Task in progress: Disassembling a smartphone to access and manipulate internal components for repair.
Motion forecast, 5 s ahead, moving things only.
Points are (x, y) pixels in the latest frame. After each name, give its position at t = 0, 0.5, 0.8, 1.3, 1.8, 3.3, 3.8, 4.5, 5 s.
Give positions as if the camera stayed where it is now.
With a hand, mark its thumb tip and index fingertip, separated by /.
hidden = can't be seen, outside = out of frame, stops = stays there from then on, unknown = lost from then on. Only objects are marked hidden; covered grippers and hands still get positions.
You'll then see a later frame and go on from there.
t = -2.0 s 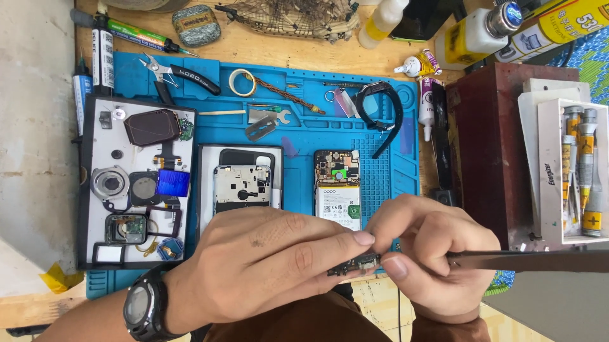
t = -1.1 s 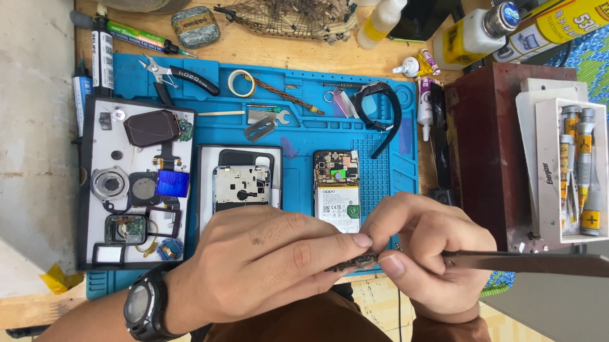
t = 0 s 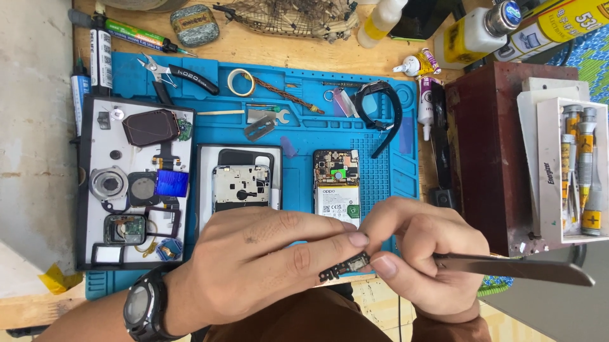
small black circuit board: (344, 268) (348, 283) (346, 287) (342, 282) stops
metal tweezers: (504, 267) (503, 275) (496, 316) (491, 320) (491, 317) (495, 318) stops
left hand: (329, 273)/(361, 243) (340, 280)/(365, 261) (337, 286)/(365, 268) (331, 281)/(359, 260) (331, 275)/(358, 258) stops
right hand: (378, 259)/(425, 273) (542, 301)/(467, 265) (503, 341)/(437, 301) (464, 334)/(415, 295) (475, 335)/(414, 291) (494, 339)/(418, 294) (492, 340)/(419, 293) (494, 341)/(420, 294) (489, 335)/(420, 295)

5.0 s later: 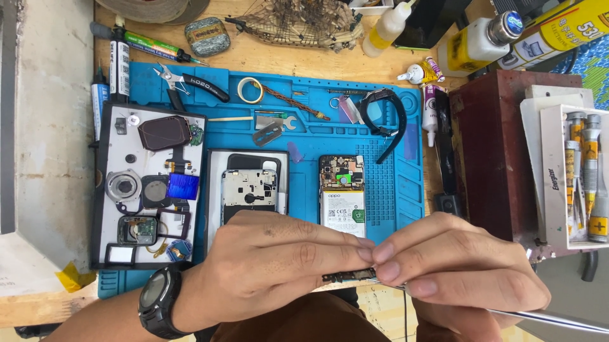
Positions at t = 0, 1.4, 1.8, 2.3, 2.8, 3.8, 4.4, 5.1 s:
small black circuit board: (349, 276) (357, 231) (369, 237) (372, 240) (378, 251) (370, 257) (341, 189) (370, 272)
metal tweezers: (495, 311) (438, 204) (444, 220) (447, 221) (462, 232) (468, 242) (485, 158) outside
left hand: (336, 268)/(364, 255) (352, 249)/(356, 221) (351, 248)/(361, 228) (353, 249)/(363, 228) (352, 263)/(367, 242) (361, 270)/(365, 241) (333, 204)/(341, 176) (350, 279)/(372, 264)
right hand: (487, 325)/(422, 290) (385, 220)/(379, 222) (389, 230)/(380, 231) (392, 234)/(381, 233) (402, 246)/(387, 246) (404, 251)/(391, 254) (500, 189)/(439, 171) outside

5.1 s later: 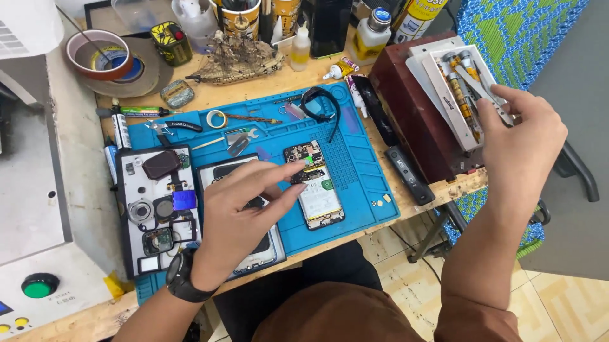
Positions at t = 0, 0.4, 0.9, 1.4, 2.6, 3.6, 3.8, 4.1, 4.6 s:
small black circuit board: (306, 176) (282, 154) (203, 114) (184, 112) (314, 189) (305, 171) stops
metal tweezers: (485, 95) (458, 91) (458, 91) (458, 91) hidden hidden hidden hidden hidden
opened Oppo smartphone with white battery: (315, 187) (315, 187) (313, 180) (289, 195) (245, 226) stops
left hand: (299, 188)/(302, 167) (282, 165)/(278, 143) (202, 126)/(190, 106) (186, 124)/(169, 104) (305, 198)/(312, 180) (243, 161)/(244, 159) (243, 162)/(244, 159) (244, 157)/(244, 160) (245, 155)/(245, 150)
right hand: (487, 100)/(491, 87) (477, 127)/(470, 111) (295, 206)/(316, 165) (272, 235)/(293, 181) (315, 197)/(316, 193) (309, 175)/(307, 172) stops

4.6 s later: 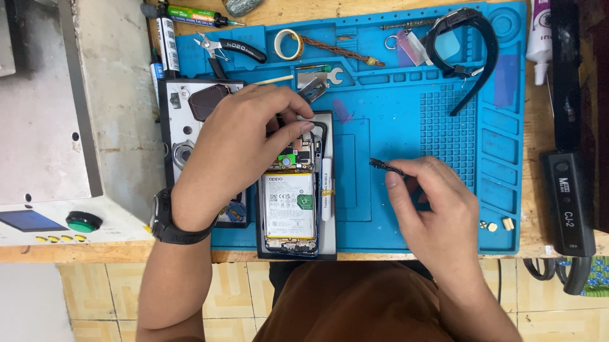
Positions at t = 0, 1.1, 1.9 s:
small black circuit board: (385, 166) (397, 214) (400, 213)
left hand: (308, 127)/(309, 120) (336, 263)/(285, 235) (357, 282)/(295, 253)
right hand: (391, 177)/(388, 168) (413, 215)/(395, 201) (423, 210)/(402, 202)

